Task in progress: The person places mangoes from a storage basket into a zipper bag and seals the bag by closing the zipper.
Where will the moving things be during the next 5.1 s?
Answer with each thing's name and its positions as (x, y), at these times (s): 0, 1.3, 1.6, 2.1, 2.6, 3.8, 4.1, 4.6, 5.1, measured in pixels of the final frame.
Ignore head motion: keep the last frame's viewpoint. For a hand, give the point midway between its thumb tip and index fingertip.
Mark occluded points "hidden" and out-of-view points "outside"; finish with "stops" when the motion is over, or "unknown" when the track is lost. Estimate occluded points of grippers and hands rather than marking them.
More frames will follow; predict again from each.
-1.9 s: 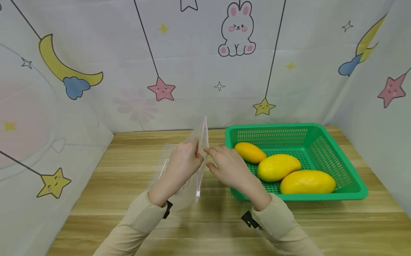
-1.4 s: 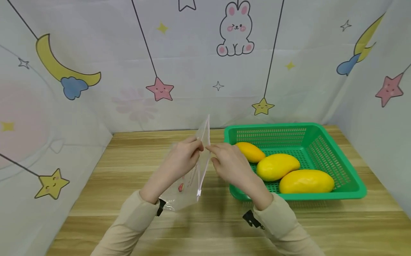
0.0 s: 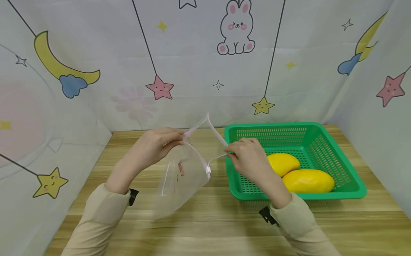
left hand: (181, 142) (175, 143) (180, 143) (184, 143) (186, 145) (187, 146) (187, 146) (189, 147) (191, 149)
right hand: (221, 153) (226, 153) (224, 152) (221, 150) (221, 151) (246, 169) (257, 171) (272, 175) (284, 175)

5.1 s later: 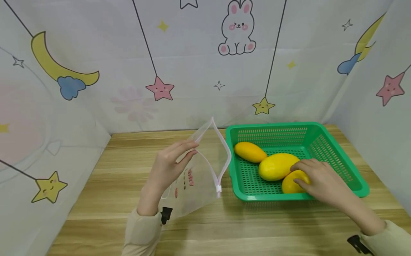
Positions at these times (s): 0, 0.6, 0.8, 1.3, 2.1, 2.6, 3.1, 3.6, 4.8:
long yellow mango: (302, 183) (302, 183) (302, 183) (302, 181) (305, 183) (305, 182) (307, 177) (308, 169) (317, 175)
right hand: (287, 175) (291, 178) (292, 177) (290, 181) (288, 180) (289, 181) (292, 178) (291, 171) (285, 160)

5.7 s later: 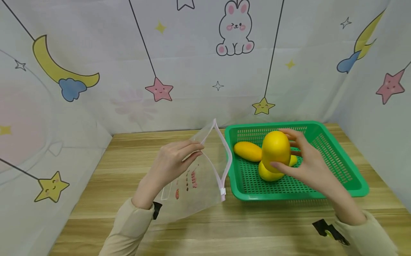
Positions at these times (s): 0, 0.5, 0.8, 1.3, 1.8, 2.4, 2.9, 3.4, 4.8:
clear plastic zipper bag: (196, 177) (197, 178) (198, 178) (195, 177) (198, 177) (198, 178) (200, 181) stops
long yellow mango: (276, 151) (264, 149) (253, 145) (239, 141) (236, 139) (227, 147) (220, 153) (217, 158) (195, 170)
left hand: (199, 151) (200, 152) (201, 152) (203, 152) (203, 153) (205, 152) (208, 149) (207, 148) (202, 145)
right hand: (271, 146) (262, 141) (253, 138) (240, 133) (237, 130) (228, 131) (222, 135) (216, 138) (216, 146)

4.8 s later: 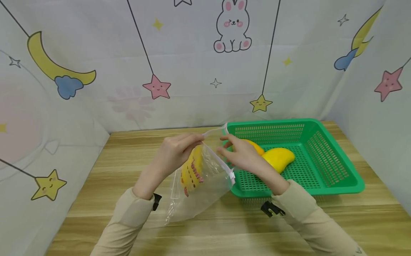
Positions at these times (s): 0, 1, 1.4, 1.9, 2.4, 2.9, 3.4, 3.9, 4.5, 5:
plump yellow mango: (277, 160) (277, 160) (277, 160) (277, 160) (277, 160) (264, 165) stops
right hand: (214, 144) (239, 148) (247, 152) (256, 151) (264, 159) (265, 161) stops

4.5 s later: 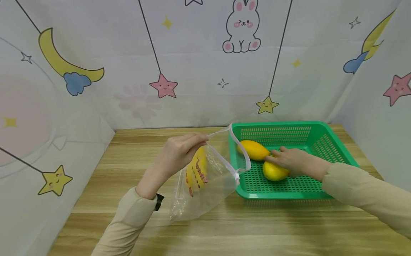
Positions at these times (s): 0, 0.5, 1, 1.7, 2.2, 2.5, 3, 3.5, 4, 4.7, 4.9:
plump yellow mango: (278, 169) (277, 167) (275, 163) (275, 162) (275, 160) (276, 159) (277, 158) (276, 157) (271, 154) (256, 146) (251, 143)
right hand: (272, 165) (272, 164) (270, 161) (271, 163) (272, 160) (274, 159) (274, 158) (272, 158) (268, 156) (256, 143) (253, 137)

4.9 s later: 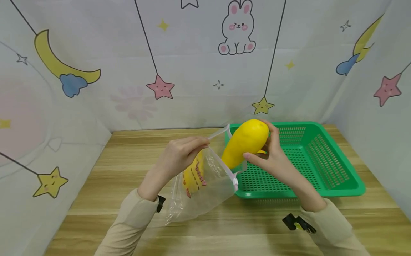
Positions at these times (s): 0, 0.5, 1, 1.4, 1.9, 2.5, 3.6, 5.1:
plump yellow mango: (246, 143) (231, 149) (226, 151) (220, 157) (218, 160) (208, 167) stops
right hand: (248, 137) (233, 140) (227, 140) (222, 144) (219, 146) (217, 153) (229, 156) (248, 155)

